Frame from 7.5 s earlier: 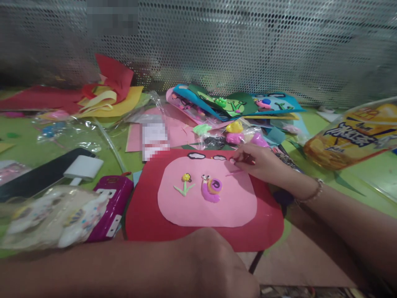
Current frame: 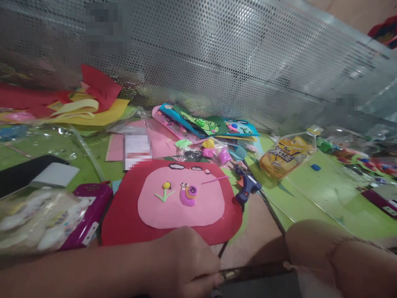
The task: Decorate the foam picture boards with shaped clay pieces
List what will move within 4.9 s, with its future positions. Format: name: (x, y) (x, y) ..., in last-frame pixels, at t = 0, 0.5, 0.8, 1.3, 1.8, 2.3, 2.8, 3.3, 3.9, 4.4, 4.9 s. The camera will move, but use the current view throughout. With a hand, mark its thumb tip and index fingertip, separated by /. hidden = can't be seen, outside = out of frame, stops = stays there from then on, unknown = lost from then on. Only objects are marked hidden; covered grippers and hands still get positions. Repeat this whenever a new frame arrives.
thin pink clay strip: (215, 180) (215, 180) (215, 180) (215, 180) (215, 180) (215, 180) (211, 180) (209, 174) (212, 174) (215, 176) (215, 176)
left hand: (219, 282)/(204, 286) (218, 281)/(207, 283) (217, 254)/(215, 265) (216, 225)/(203, 257) (214, 217)/(203, 251) (209, 210)/(206, 234) (214, 222)/(217, 231) (218, 239)/(210, 256) (217, 229)/(213, 252) stops

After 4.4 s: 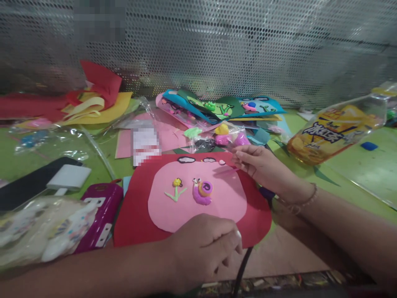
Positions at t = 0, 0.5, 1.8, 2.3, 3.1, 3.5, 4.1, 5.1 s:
red and pink foam picture board: (194, 199) (194, 199) (198, 216) stops
thin pink clay strip: (231, 167) (232, 168) (234, 188) stops
left hand: (239, 233)/(237, 259) (240, 235)/(236, 261) (262, 289)/outside (258, 281)/outside (264, 287)/outside (259, 286)/outside (265, 288)/outside (258, 292)/outside
right hand: (235, 154)/(235, 153) (235, 156)/(235, 154) (231, 162)/(231, 159) (227, 168)/(230, 166) (227, 168)/(229, 165) (228, 165)/(225, 164) (228, 166)/(225, 166) (232, 170)/(225, 175)

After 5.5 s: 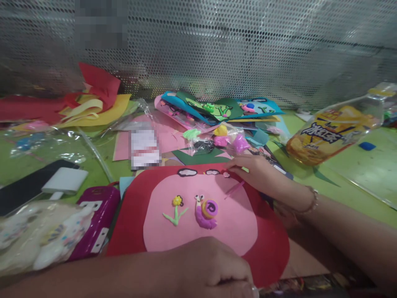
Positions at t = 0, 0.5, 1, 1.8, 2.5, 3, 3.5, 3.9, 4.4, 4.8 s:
right hand: (232, 166)/(225, 171) (232, 168)/(224, 172) (232, 169)/(225, 173) (232, 169)/(222, 173) (231, 170)/(223, 174) (232, 170)/(224, 177) (230, 171)/(222, 173) (231, 170)/(222, 172) (230, 174)/(217, 175) (233, 173)/(218, 173)

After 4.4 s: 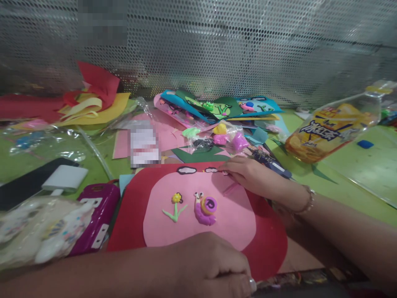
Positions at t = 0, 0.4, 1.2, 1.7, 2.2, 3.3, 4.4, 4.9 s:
left hand: (254, 292)/outside (253, 290)/outside (255, 296)/outside (254, 293)/outside (258, 289)/outside (261, 289)/outside (260, 286)/outside (257, 293)/outside
right hand: (229, 171)/(216, 173) (232, 171)/(217, 171) (235, 173)/(218, 174) (236, 173)/(219, 178) (234, 172)/(219, 176) (238, 170)/(219, 171) (242, 166)/(227, 169) (237, 171)/(220, 176)

